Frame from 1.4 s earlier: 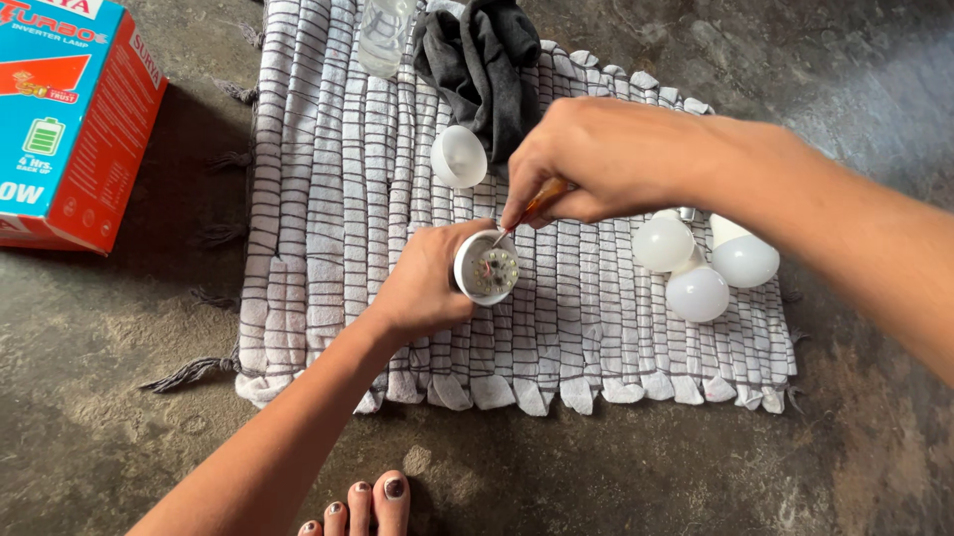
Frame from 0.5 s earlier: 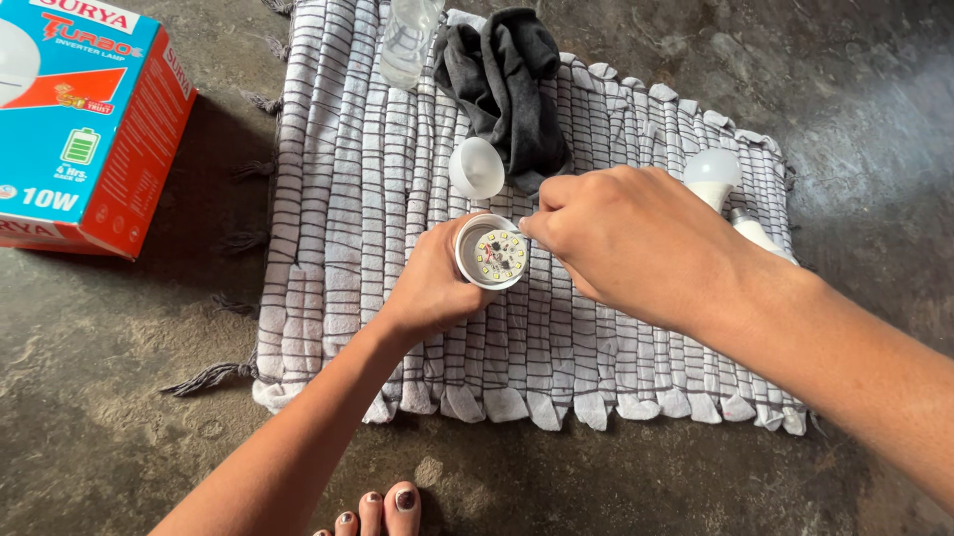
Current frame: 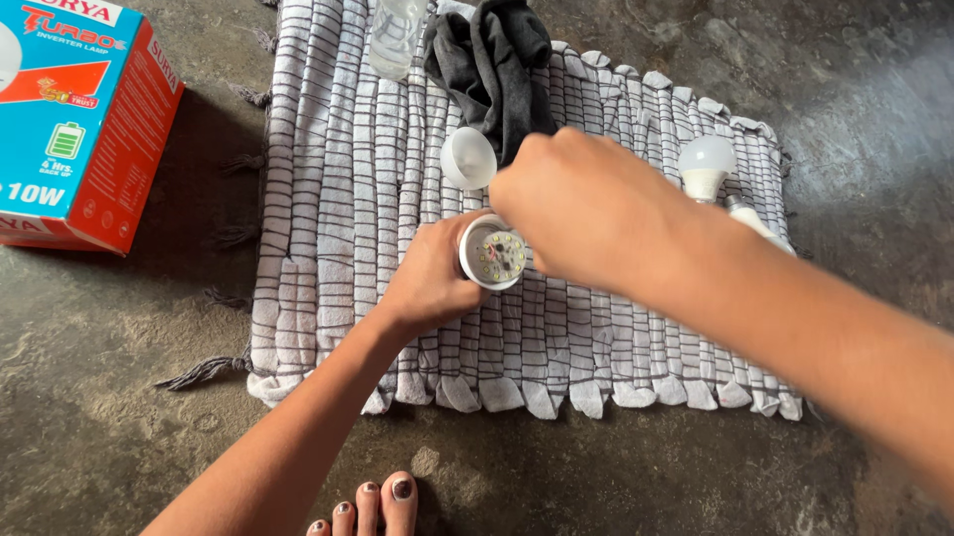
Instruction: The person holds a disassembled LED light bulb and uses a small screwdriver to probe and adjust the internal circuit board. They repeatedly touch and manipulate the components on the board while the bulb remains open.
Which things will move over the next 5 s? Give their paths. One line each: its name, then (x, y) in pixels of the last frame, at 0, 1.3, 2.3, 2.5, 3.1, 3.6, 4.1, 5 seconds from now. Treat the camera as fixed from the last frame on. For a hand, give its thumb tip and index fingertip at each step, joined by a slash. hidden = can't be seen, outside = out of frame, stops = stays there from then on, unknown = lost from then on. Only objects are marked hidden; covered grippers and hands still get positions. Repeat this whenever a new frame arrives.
open white LED bulb body with circuit board: (492, 252) (492, 274) (475, 239) (472, 235) (473, 237) (477, 256) (465, 253) (468, 224)
small red-orange screwdriver: hidden (537, 255) (537, 261) (511, 255) (505, 267) (495, 281) hidden hidden
left hand: (498, 277)/(507, 239) (497, 299)/(507, 266) (491, 269)/(498, 234) (495, 263)/(500, 236) (498, 271)/(501, 237) (494, 285)/(504, 243) (494, 280)/(492, 256) (489, 256)/(489, 237)
right hand: (559, 236)/(544, 224) (552, 251)/(542, 256) (546, 274)/(531, 258) (521, 266)/(505, 247) (524, 267)/(506, 261) (539, 270)/(517, 269) (543, 258)/(538, 275) (504, 283)/(491, 257)

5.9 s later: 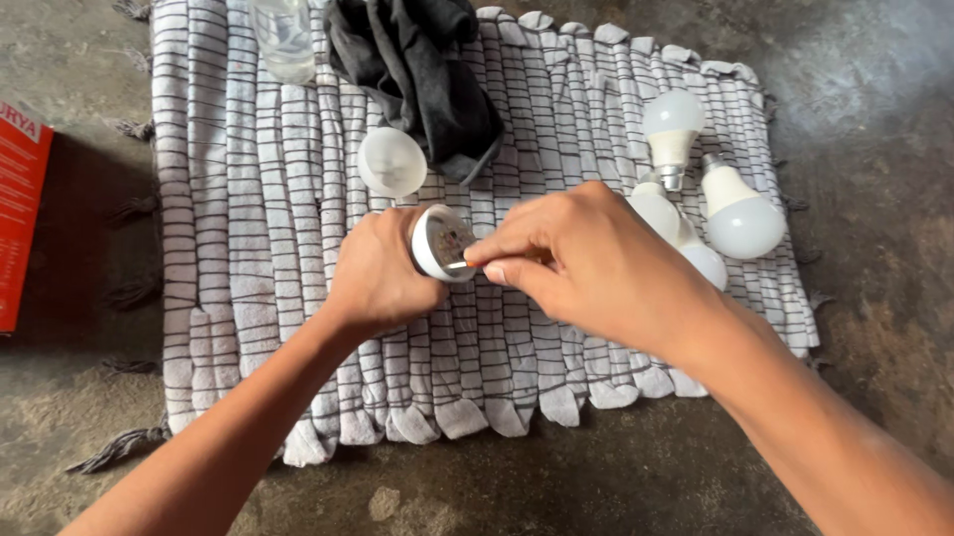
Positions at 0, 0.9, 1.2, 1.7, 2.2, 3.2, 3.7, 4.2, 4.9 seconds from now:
open white LED bulb body with circuit board: (441, 244) (401, 234) (435, 245) (429, 250) (429, 231) (423, 250) (426, 251) (415, 241) (410, 231)
small red-orange screwdriver: (474, 264) (449, 262) (454, 278) (457, 257) (459, 239) (447, 275) (440, 297) (431, 283) (448, 254)
left hand: (445, 275)/(453, 239) (411, 254)/(415, 225) (445, 273)/(445, 234) (442, 279)/(442, 242) (437, 253)/(435, 228) (439, 279)/(442, 239) (441, 281)/(439, 240) (438, 272)/(438, 231) (435, 262)/(425, 237)
right hand: (495, 272)/(470, 253) (471, 282)/(459, 263) (471, 286)/(455, 268) (471, 282)/(451, 279) (477, 255)/(475, 248) (491, 273)/(450, 276) (455, 306)/(441, 289) (454, 297)/(435, 284) (446, 262)/(433, 238)

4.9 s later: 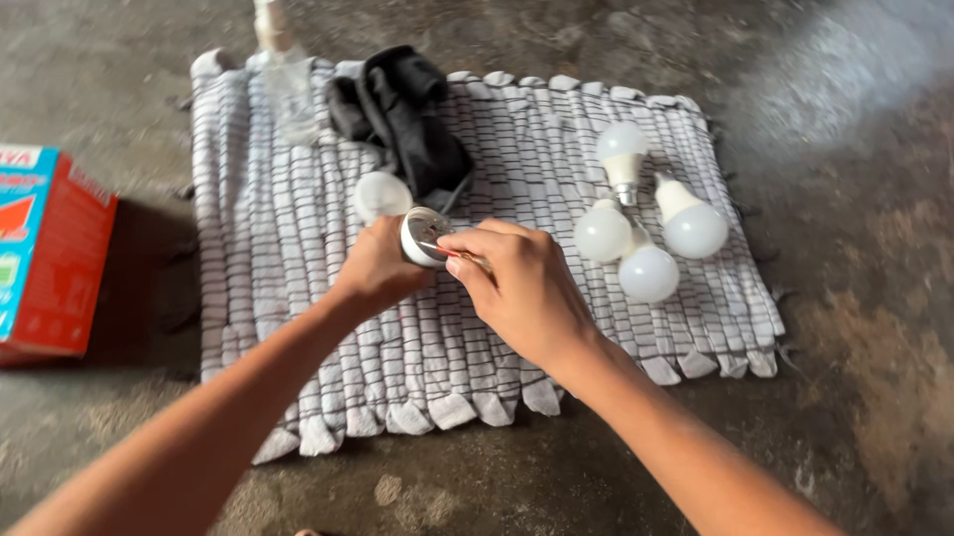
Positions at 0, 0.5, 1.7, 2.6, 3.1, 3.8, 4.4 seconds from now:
open white LED bulb body with circuit board: (423, 238) (448, 241) (501, 269) (513, 263) (513, 261) (513, 253) (525, 259)
small red-orange screwdriver: (455, 253) (591, 271) (559, 283) (563, 296) (564, 293) (548, 277) (592, 288)
left hand: (446, 265)/(437, 244) (412, 272)/(445, 223) (523, 288)/(516, 267) (535, 275)/(521, 255) (542, 272)/(523, 254) (543, 263)/(521, 246) (561, 278)/(526, 249)
right hand: (453, 259)/(441, 240) (600, 289)/(583, 256) (580, 303)/(562, 285) (598, 307)/(565, 292) (594, 303)/(565, 271) (576, 294)/(559, 258) (605, 302)/(597, 285)

